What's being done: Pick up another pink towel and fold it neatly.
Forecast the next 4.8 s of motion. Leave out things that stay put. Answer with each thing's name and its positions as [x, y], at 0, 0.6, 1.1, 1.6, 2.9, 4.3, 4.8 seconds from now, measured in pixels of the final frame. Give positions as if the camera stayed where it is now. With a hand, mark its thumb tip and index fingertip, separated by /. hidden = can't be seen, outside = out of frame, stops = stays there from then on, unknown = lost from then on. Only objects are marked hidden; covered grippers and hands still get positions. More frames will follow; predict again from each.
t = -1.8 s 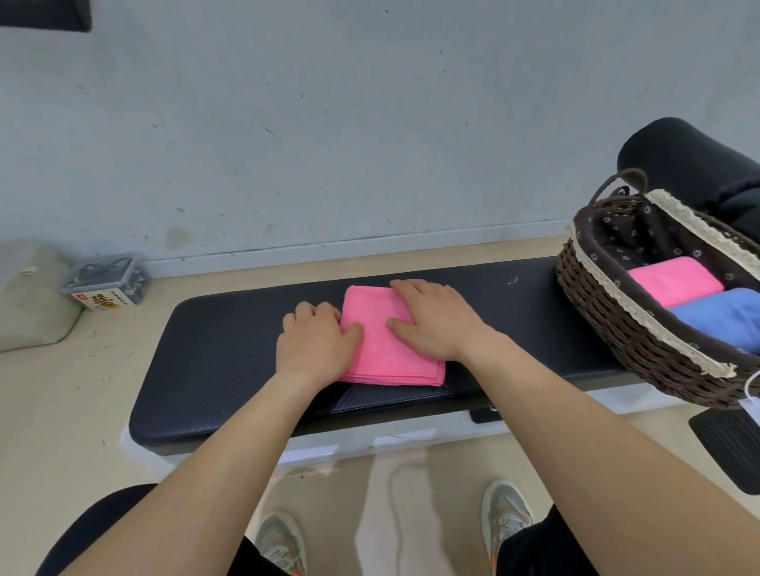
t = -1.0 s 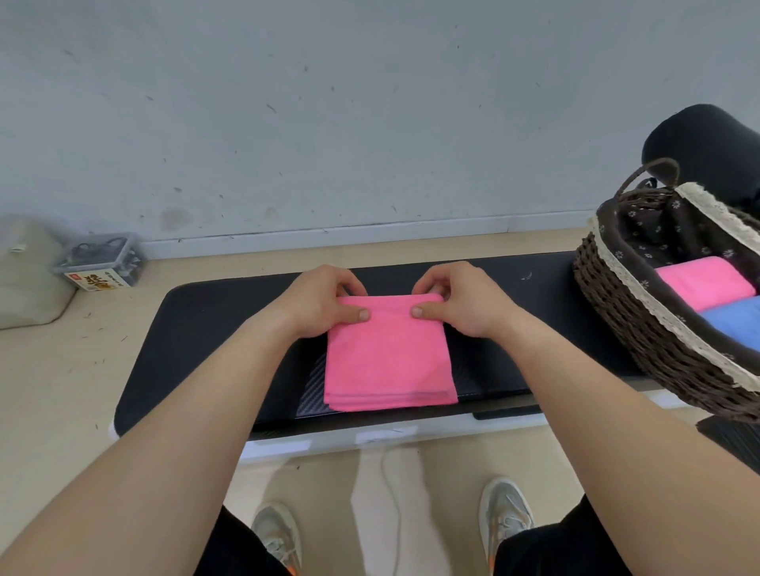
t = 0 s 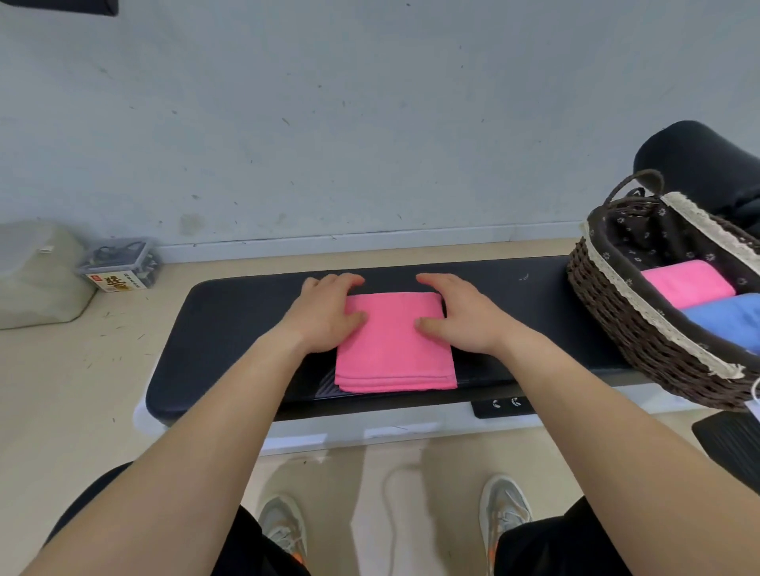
pink towel: [395, 342] [398, 344] [390, 331] [390, 349] [392, 352] [418, 369] [685, 235]
left hand: [363, 314]/[360, 281] [377, 324]/[363, 302] [364, 312]/[355, 297] [351, 367]/[339, 350] [369, 306]/[362, 304] [416, 360]/[391, 337] [692, 203]/[649, 189]
right hand: [417, 324]/[418, 274] [416, 329]/[426, 301] [425, 310]/[417, 291] [437, 363]/[425, 339] [412, 336]/[413, 322] [427, 379]/[437, 350] [756, 236]/outside

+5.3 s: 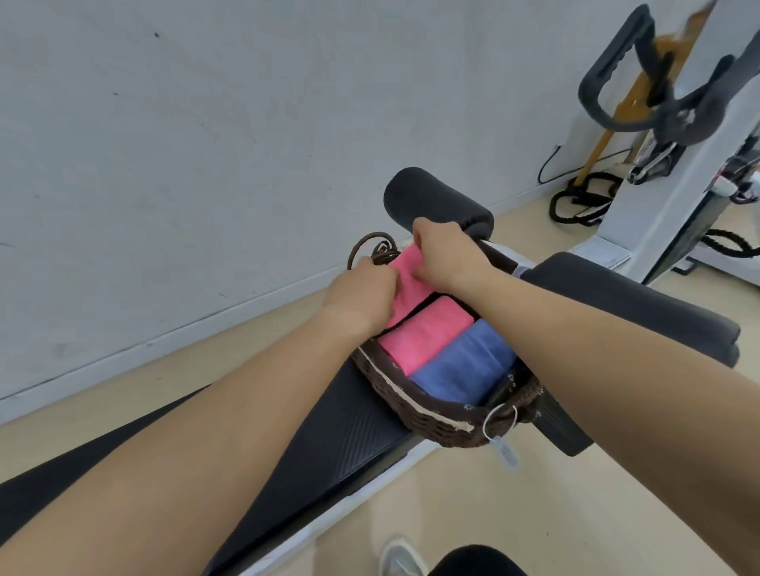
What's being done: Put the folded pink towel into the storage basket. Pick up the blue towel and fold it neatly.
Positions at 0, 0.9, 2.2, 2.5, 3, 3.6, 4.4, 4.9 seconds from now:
pink towel: [407, 285] [400, 312] [412, 297] [412, 297] [412, 297] hidden hidden hidden
left hand: [381, 302]/[392, 292] [378, 303]/[372, 308] [90, 484]/[108, 427] outside/[0, 439] [38, 400]/[45, 377] unknown
right hand: [432, 257]/[424, 246] [414, 276]/[417, 289] [283, 396]/[275, 356] [181, 423]/[187, 368] [127, 361]/[142, 337] unknown

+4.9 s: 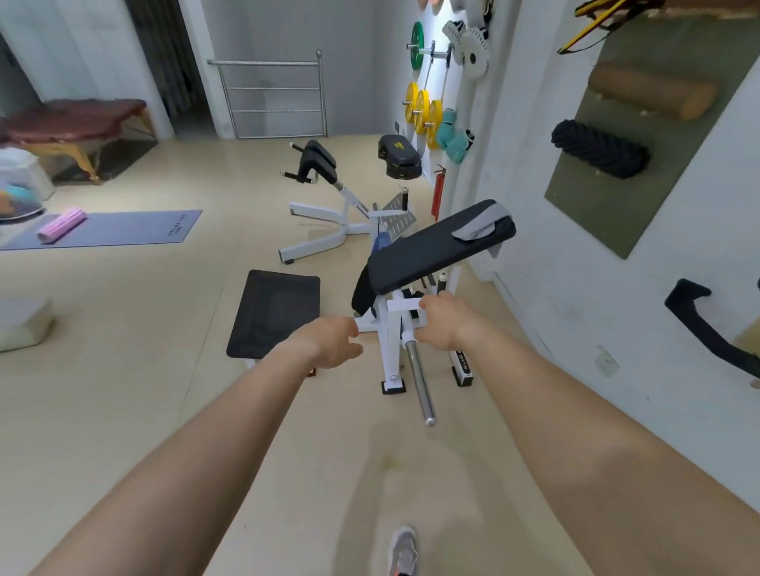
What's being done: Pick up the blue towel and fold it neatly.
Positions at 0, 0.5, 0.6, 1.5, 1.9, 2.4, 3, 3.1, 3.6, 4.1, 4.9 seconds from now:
blue towel: [381, 241] [381, 241] [381, 241] [381, 241] [381, 241] [382, 238] [375, 217] [370, 208] [347, 190] [360, 190] [450, 329]
left hand: [360, 345]/[356, 334] [355, 235]/[351, 230] [352, 225]/[349, 221] [348, 191]/[348, 191] [363, 216]/[363, 218] [380, 242]/[380, 243] [373, 212]/[372, 212] [370, 200]/[368, 201] [343, 173]/[346, 170] [370, 171]/[367, 170] [484, 310]/[474, 309]
right hand: [420, 330]/[424, 307] [409, 233]/[415, 226] [404, 222]/[411, 216] [375, 186]/[381, 185] [386, 212]/[388, 214] [386, 245]/[388, 244] [378, 211]/[378, 211] [374, 199]/[375, 200] [359, 175]/[359, 173] [375, 175]/[382, 174] [484, 335]/[482, 341]

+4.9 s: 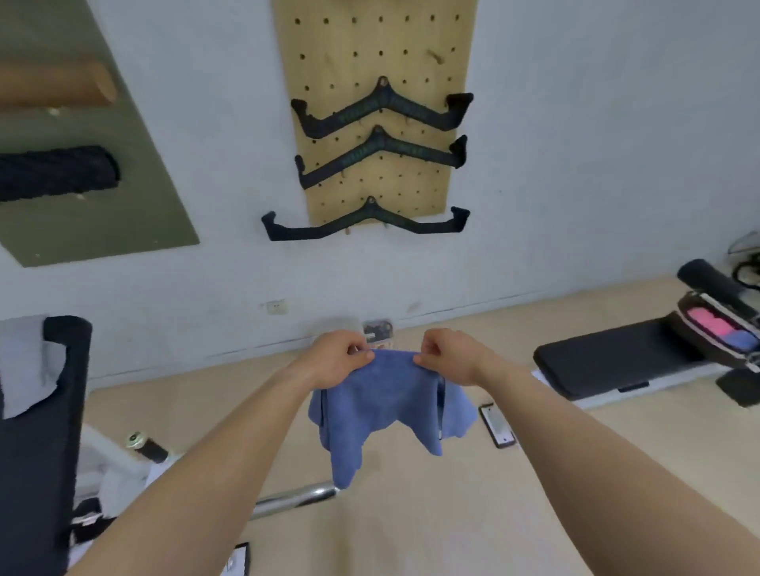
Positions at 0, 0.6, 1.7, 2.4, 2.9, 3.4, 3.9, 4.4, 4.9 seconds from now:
blue towel: [386, 401] [580, 374] outside outside [685, 267] [691, 333] [616, 360] [606, 365] [613, 369]
left hand: [369, 354]/[363, 366] [578, 331]/[568, 338] outside [756, 260]/[753, 262] [673, 259]/[675, 262] [661, 319]/[667, 324] [595, 332]/[593, 338] [589, 336]/[581, 332] [602, 375]/[595, 372]
right hand: [417, 358]/[431, 360] [641, 367]/[638, 374] outside outside [717, 252]/[735, 251] [725, 310]/[728, 312] [638, 325]/[629, 328] [628, 327]/[620, 320] [646, 368]/[636, 361]

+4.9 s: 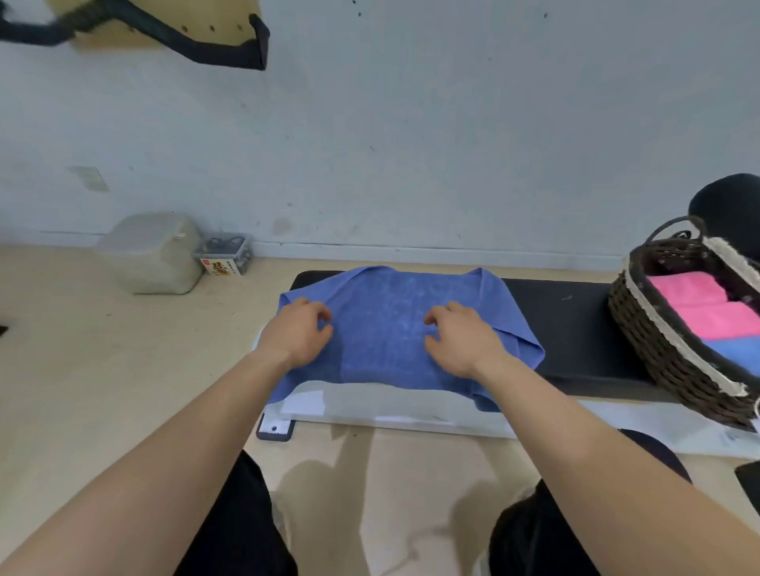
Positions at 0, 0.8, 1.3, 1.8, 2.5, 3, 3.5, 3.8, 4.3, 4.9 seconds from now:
blue towel: [392, 330] [405, 329] [403, 327] [399, 328] [417, 323] [433, 330] [437, 327] [434, 325] [465, 331] [411, 329]
left hand: [328, 323]/[329, 318] [321, 282]/[322, 281] [312, 268]/[311, 260] [375, 291]/[371, 275] [518, 271]/[521, 279] [558, 257]/[561, 249] [572, 305]/[571, 279] [550, 296]/[546, 271] [343, 295]/[332, 275] [283, 308]/[278, 315]
right hand: [430, 333]/[428, 319] [365, 308]/[364, 289] [364, 309]/[364, 288] [416, 301]/[416, 286] [546, 318]/[550, 325] [606, 329]/[619, 322] [552, 341]/[576, 319] [547, 325]/[557, 314] [376, 310]/[390, 294] [268, 335]/[285, 328]

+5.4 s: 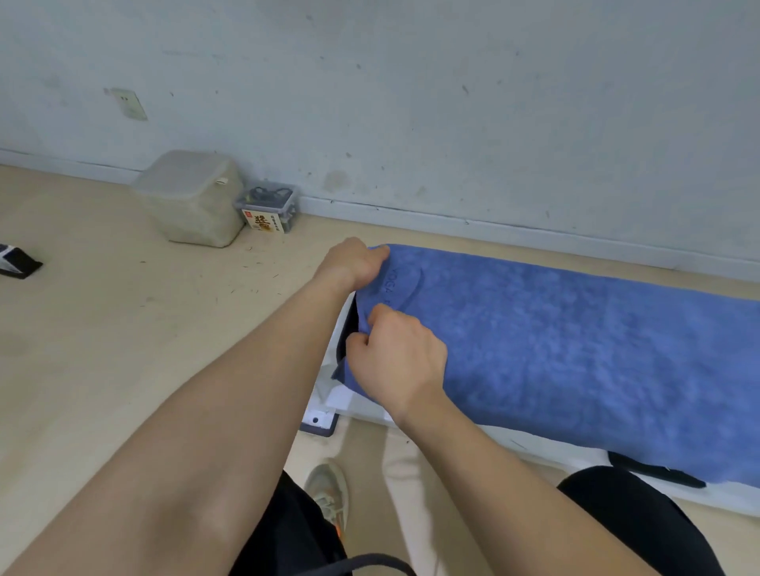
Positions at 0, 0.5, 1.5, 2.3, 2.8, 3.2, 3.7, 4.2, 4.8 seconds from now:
blue towel: [552, 356] [560, 352] [641, 361] [698, 390] [695, 383] [732, 413] [742, 403] [755, 401] [744, 403]
left hand: [383, 248]/[367, 270] [372, 231]/[371, 244] [598, 181]/[621, 180] outside outside outside outside outside outside
right hand: [369, 330]/[377, 337] [383, 345]/[391, 341] [745, 350]/[738, 379] outside outside outside outside outside outside

